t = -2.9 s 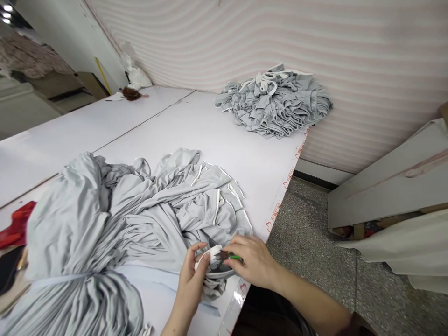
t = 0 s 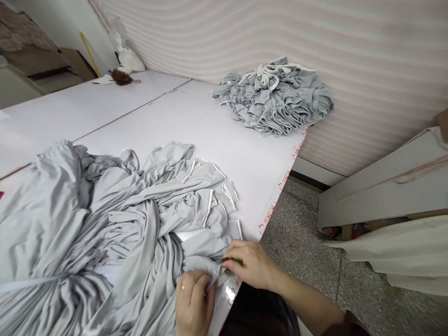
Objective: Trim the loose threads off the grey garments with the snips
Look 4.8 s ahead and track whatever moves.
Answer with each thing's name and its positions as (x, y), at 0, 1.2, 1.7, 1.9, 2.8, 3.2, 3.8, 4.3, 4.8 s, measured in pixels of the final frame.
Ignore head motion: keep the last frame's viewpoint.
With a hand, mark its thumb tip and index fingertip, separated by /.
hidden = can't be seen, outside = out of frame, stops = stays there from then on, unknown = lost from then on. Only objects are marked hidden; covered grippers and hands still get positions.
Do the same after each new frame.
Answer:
green-handled thread snips: (233, 260) (228, 247) (237, 225) (228, 232) (223, 262) (222, 261) (218, 263) (219, 259) (226, 253)
grey garment with white trim: hidden hidden (222, 236) (212, 244) (201, 258) (201, 260) (201, 265) (202, 261) (207, 259)
left hand: (205, 277)/(211, 281) (195, 253)/(195, 252) (214, 238)/(211, 243) (213, 261)/(213, 264) (196, 274)/(201, 274) (195, 276)/(200, 278) (195, 274)/(199, 275) (200, 270)/(202, 269) (198, 256)/(199, 248)
right hand: (222, 268)/(219, 262) (220, 246)/(218, 243) (226, 227)/(225, 222) (222, 236)/(219, 231) (215, 272)/(211, 260) (216, 266)/(212, 262) (213, 268)/(209, 260) (218, 263)/(212, 254) (216, 262)/(213, 254)

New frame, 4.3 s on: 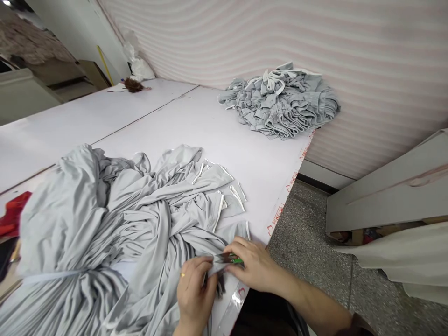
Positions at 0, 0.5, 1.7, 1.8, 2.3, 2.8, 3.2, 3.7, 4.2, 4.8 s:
green-handled thread snips: (229, 259) (236, 253) (243, 241) (240, 248) (243, 249) (241, 253) (240, 251) stops
grey garment with white trim: hidden hidden (235, 237) (234, 237) (234, 242) (232, 245) (232, 245) (231, 245) (230, 245) (226, 241)
left hand: (211, 268)/(214, 267) (210, 253)/(210, 247) (225, 259)/(223, 262) (226, 259)/(224, 263) (218, 263)/(224, 268) (219, 261)/(223, 270) (219, 262)/(223, 271) (217, 261)/(220, 273) (218, 261)/(219, 273) (215, 260)/(215, 273)
right hand: (229, 262)/(223, 253) (227, 261)/(224, 253) (243, 243)/(239, 242) (242, 249)/(235, 247) (236, 256)/(234, 252) (236, 256)/(236, 252) (235, 256)/(235, 252) (234, 257)/(233, 255) (232, 257)/(230, 253) (230, 255)/(229, 250)

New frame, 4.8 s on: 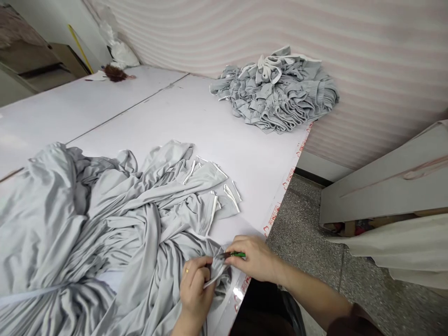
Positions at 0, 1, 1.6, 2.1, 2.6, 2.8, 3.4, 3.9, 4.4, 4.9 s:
green-handled thread snips: (234, 255) (218, 244) (214, 210) (211, 194) (218, 198) (231, 196) (210, 208) (209, 211) (211, 213) (213, 214)
grey garment with white trim: (216, 261) (193, 238) (204, 226) (204, 226) (204, 226) (204, 226) hidden hidden hidden hidden
grey garment with white trim: (202, 215) (202, 215) (198, 215) (196, 198) (200, 203) (204, 205) (198, 214) stops
left hand: (209, 269)/(209, 283) (196, 246)/(198, 231) (201, 232)/(196, 227) (186, 201)/(186, 199) (197, 212)/(191, 204) (191, 216)/(189, 211) (197, 219)/(192, 223) (193, 218)/(197, 220) stops
right hand: (225, 262)/(224, 256) (213, 252)/(210, 244) (216, 212)/(208, 207) (201, 196)/(205, 200) (211, 199)/(213, 199) (225, 196)/(225, 196) (209, 212)/(206, 205) (208, 213)/(205, 211) (209, 215)/(206, 213) (210, 219)/(208, 211)

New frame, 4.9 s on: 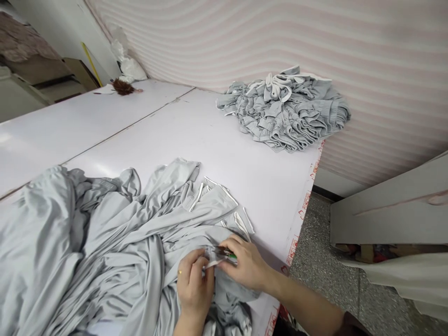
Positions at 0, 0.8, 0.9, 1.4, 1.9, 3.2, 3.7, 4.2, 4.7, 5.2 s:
green-handled thread snips: (225, 253) (232, 245) (231, 248) (232, 249) (236, 224) (228, 244) (230, 249) stops
grey garment with white trim: hidden hidden hidden hidden (224, 234) (213, 252) (215, 256) (216, 257) stops
left hand: (207, 259)/(208, 263) (211, 242)/(206, 235) (209, 242)/(205, 234) (209, 245)/(205, 233) (216, 239)/(214, 227) (204, 261)/(209, 261) (207, 260)/(213, 267) (209, 261)/(215, 267) (212, 261)/(217, 266) (211, 263)/(218, 270)
right hand: (222, 258)/(219, 249) (226, 250)/(225, 244) (226, 252)/(224, 246) (225, 257)/(222, 249) (229, 226)/(229, 227) (229, 247)/(223, 242) (223, 256)/(220, 248) stops

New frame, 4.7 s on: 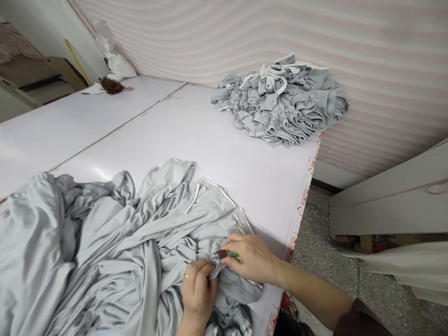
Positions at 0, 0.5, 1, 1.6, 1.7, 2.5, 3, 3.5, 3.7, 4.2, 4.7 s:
green-handled thread snips: (228, 254) (229, 254) (231, 245) (231, 246) (230, 248) (241, 221) (236, 233) (236, 238) (233, 229) (235, 232) (235, 236)
grey garment with white trim: hidden hidden hidden hidden hidden (233, 236) (220, 239) (221, 244) stops
left hand: (209, 264)/(214, 270) (208, 267)/(215, 274) (208, 255)/(205, 245) (209, 245)/(210, 239) (210, 245)/(209, 238) (225, 235)/(220, 234) (216, 247)/(218, 248) (219, 248)/(218, 252) (217, 236)/(212, 233) (215, 233)/(210, 229) (214, 233)/(210, 227)
right hand: (221, 259)/(218, 254) (223, 259)/(218, 253) (230, 249)/(224, 243) (222, 254)/(221, 247) (223, 254)/(222, 246) (236, 225)/(235, 225) (229, 239)/(227, 231) (229, 243)/(227, 234) (235, 233)/(229, 229) (229, 235)/(226, 231) (229, 241)/(225, 232)

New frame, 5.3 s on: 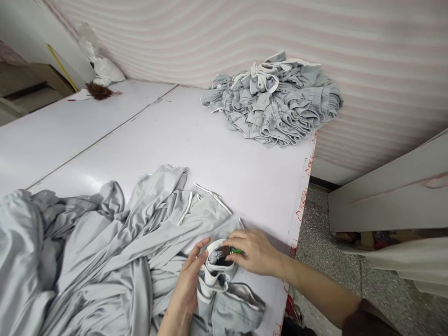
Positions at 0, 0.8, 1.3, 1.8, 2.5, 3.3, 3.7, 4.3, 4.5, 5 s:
green-handled thread snips: (230, 250) (242, 219) (248, 232) (237, 268) (237, 261) (238, 257) (238, 263) (237, 256) (233, 241) (238, 246)
grey garment with white trim: (219, 259) (229, 263) hidden hidden hidden hidden hidden hidden hidden hidden
grey garment with white trim: hidden (238, 237) (230, 241) (223, 260) (224, 268) (225, 267) (224, 269) (223, 270) (223, 262) (222, 256)
left hand: (210, 250)/(208, 239) (223, 268)/(216, 273) (226, 240)/(221, 239) (229, 274)/(223, 261) (214, 275)/(218, 291) (217, 274)/(221, 292) (214, 276)/(220, 291) (219, 270)/(215, 272) (216, 258)/(211, 244) (209, 252)/(208, 237)
right hand: (226, 257)/(221, 245) (242, 225)/(240, 220) (240, 240)/(239, 232) (236, 268)/(228, 268) (233, 268)/(228, 257) (232, 258)/(228, 253) (232, 269)/(228, 262) (236, 260)/(227, 251) (237, 244)/(228, 241) (229, 256)/(224, 249)

